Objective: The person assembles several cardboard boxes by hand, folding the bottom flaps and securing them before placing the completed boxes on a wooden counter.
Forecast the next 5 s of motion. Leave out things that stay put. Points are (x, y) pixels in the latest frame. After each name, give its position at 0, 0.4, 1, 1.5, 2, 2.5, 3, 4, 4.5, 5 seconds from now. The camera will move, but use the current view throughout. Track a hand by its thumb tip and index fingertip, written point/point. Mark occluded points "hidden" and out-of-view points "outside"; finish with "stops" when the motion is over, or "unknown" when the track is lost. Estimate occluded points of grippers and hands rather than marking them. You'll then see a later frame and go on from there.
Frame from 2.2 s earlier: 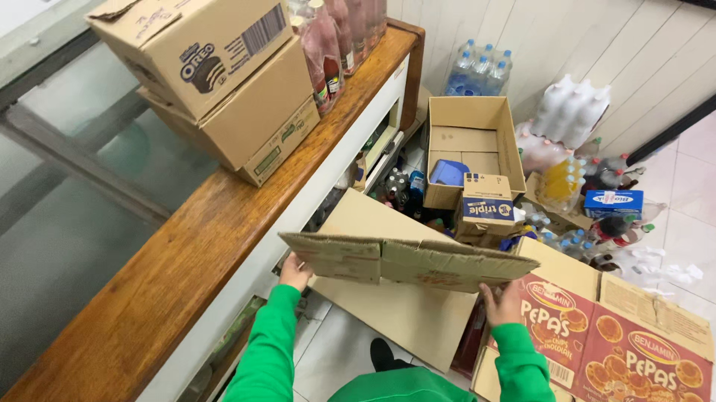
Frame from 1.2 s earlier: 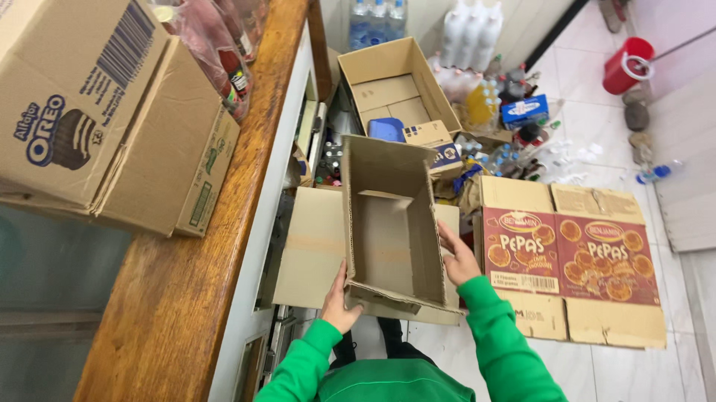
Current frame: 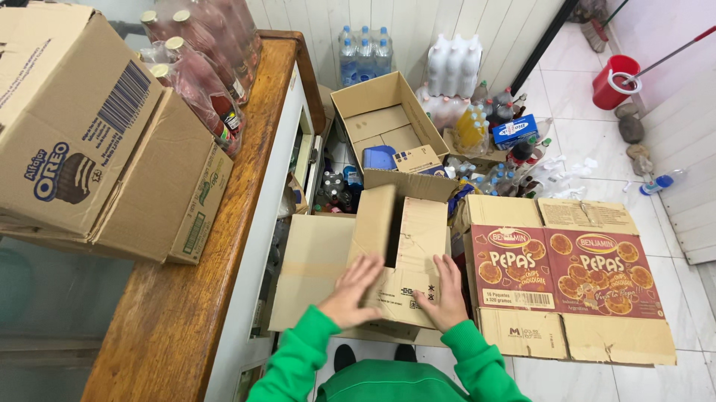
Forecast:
small cardboard box with orange cookie print: (401, 251) (399, 254) (399, 251) (403, 255) (406, 259) (401, 259) (402, 260) (407, 226) (392, 271) (391, 273)
left hand: (377, 308)/(380, 254) (392, 314)/(390, 277) (379, 213)/(367, 178) (393, 185)/(377, 178) (385, 185)/(375, 193) (383, 227)/(391, 213) (372, 234)/(350, 211) (330, 245)/(331, 221) (350, 279)/(348, 269) (362, 296)/(349, 257)
right hand: (415, 290)/(435, 256) (433, 202)/(460, 174) (394, 232)/(449, 204) (407, 225)/(440, 200) (468, 213)/(468, 197) (423, 218)/(437, 212) (429, 243)/(455, 231) (474, 256)/(458, 244) (434, 301)/(434, 290) (414, 350)/(413, 301)

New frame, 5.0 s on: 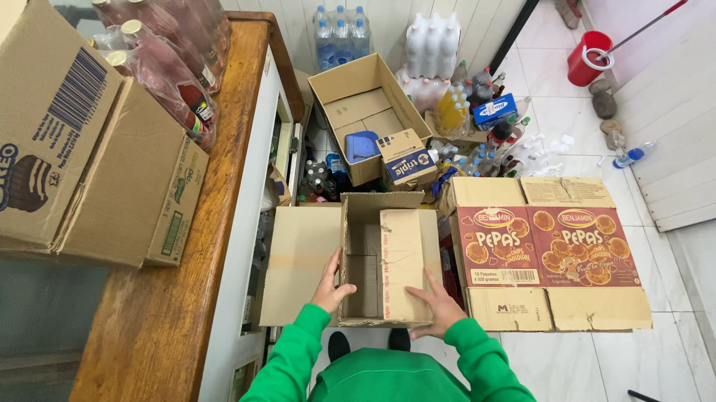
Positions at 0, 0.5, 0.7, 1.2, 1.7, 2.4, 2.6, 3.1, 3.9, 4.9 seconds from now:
left hand: (356, 286)/(340, 247) (374, 294)/(373, 277) (369, 293)/(371, 280) (366, 287)/(367, 281) (363, 180)/(351, 209) (369, 197)/(353, 205) (371, 205)/(356, 208) (361, 222)/(352, 219) (372, 250)/(361, 224) (363, 263)/(349, 241)
right hand: (410, 336)/(407, 287) (399, 277)/(407, 253) (382, 252)/(396, 234) (383, 243)/(400, 219) (406, 233)/(427, 211) (380, 232)/(407, 213) (390, 231)/(413, 211) (423, 232)/(428, 206) (388, 250)/(410, 216) (434, 251)/(430, 257)

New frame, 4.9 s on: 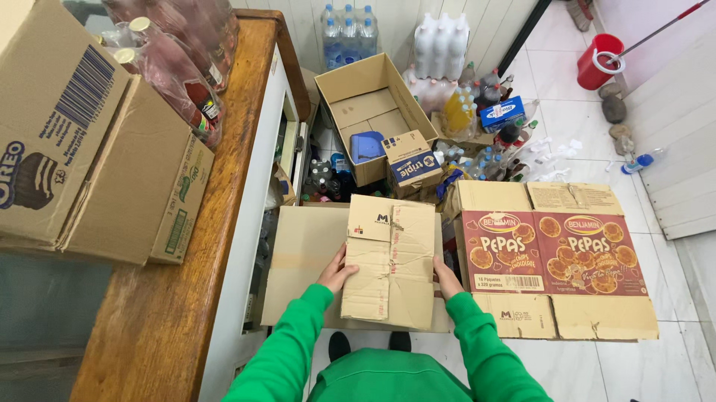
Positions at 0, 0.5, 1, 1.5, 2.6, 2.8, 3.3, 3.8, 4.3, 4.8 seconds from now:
small cardboard box with orange cookie print: (388, 262) (380, 269) (378, 269) (379, 270) (229, 341) (150, 393) (96, 353) (113, 321) stops
left hand: (362, 264)/(349, 242) (351, 277)/(339, 247) (343, 280)/(342, 238) (338, 306)/(324, 302) outside outside outside outside outside (391, 339)/(387, 326)
right hand: (433, 254)/(429, 260) (420, 267)/(418, 274) (423, 270)/(408, 288) (427, 238)/(423, 243) (320, 298)/(276, 252) (236, 334)/(187, 288) (156, 310)/(128, 278) (188, 283)/(187, 275) (278, 318)/(273, 318) (438, 321)/(435, 318)

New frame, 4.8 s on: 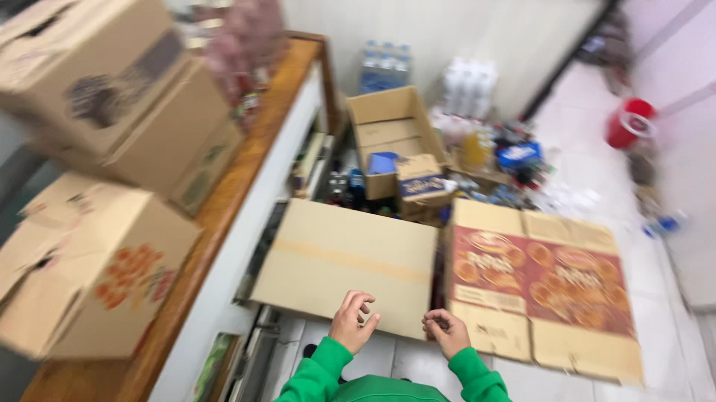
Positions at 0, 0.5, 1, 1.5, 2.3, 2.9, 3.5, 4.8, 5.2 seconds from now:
red Benjamin Pepas cardboard box: (537, 285) (537, 285) (537, 285) (546, 290) (547, 289) (506, 242) (388, 247) (355, 212) (360, 206)
left hand: (377, 315)/(375, 304) (489, 357)/(492, 346) (494, 320)/(490, 315) (474, 280)/(457, 264) (478, 263)/(450, 268) (414, 262)/(389, 250) (294, 314)/(255, 288) (297, 217)/(303, 201) (323, 217)/(323, 172)
right hand: (427, 320)/(425, 317) outside/(540, 400) (558, 386)/(554, 381) (599, 348)/(596, 344) (628, 307)/(651, 306) (592, 281)/(617, 266) (457, 270)/(481, 239) (406, 277)/(396, 239) (378, 274)/(381, 252)

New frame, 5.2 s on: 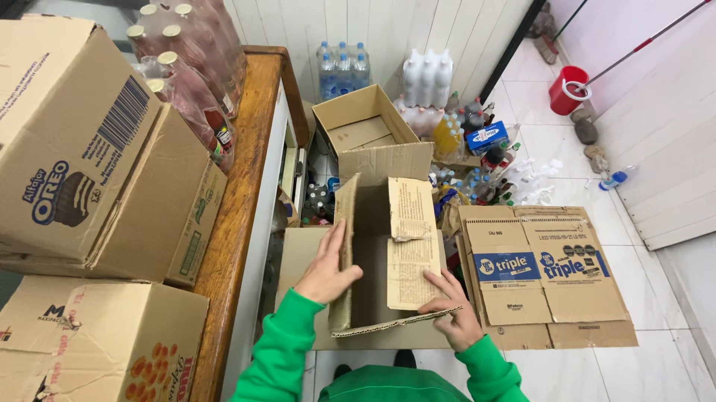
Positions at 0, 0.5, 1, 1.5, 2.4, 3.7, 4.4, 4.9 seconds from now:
red Benjamin Pepas cardboard box: (386, 246) (392, 255) (390, 256) (393, 249) (392, 260) (393, 276) (391, 266) (388, 266)
left hand: (359, 273)/(342, 219) (391, 276)/(382, 248) (385, 268)/(375, 253) (347, 159)/(340, 170) (354, 217)/(338, 222) (332, 288)/(337, 277) (341, 238)/(338, 224) (347, 218)/(353, 195)
right hand: (429, 321)/(418, 291) (406, 261)/(414, 226) (396, 245)/(405, 212) (448, 221)/(452, 187) (417, 231)/(443, 204) (444, 274)/(435, 271) (433, 334)/(428, 298) (430, 341)/(438, 337)

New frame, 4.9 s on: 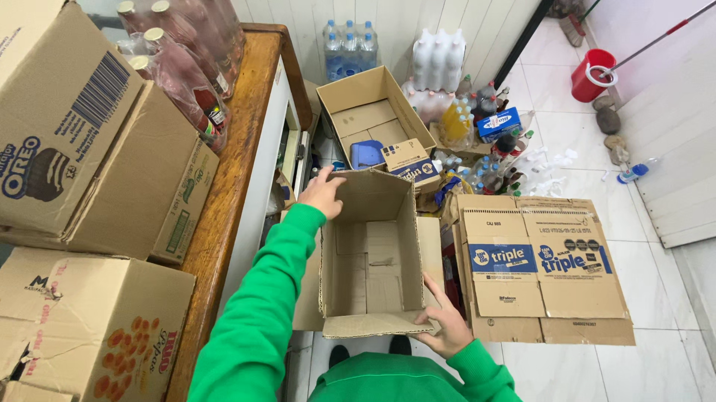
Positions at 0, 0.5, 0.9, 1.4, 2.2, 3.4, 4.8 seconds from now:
red Benjamin Pepas cardboard box: (375, 255) (370, 249) (372, 246) (368, 239) (375, 252) (376, 259) (368, 269)
left hand: (337, 204)/(345, 182) (328, 195)/(330, 169) (323, 190)/(319, 164) (336, 193)/(327, 168) (343, 191)/(338, 191) (358, 235)/(375, 225) (279, 312)/(307, 297)
right hand: (411, 331)/(419, 328) (413, 333)/(422, 325) (415, 334)/(424, 322) (391, 261)/(408, 234) (404, 209)/(410, 186) (384, 223)/(401, 206) (416, 306)/(433, 236)

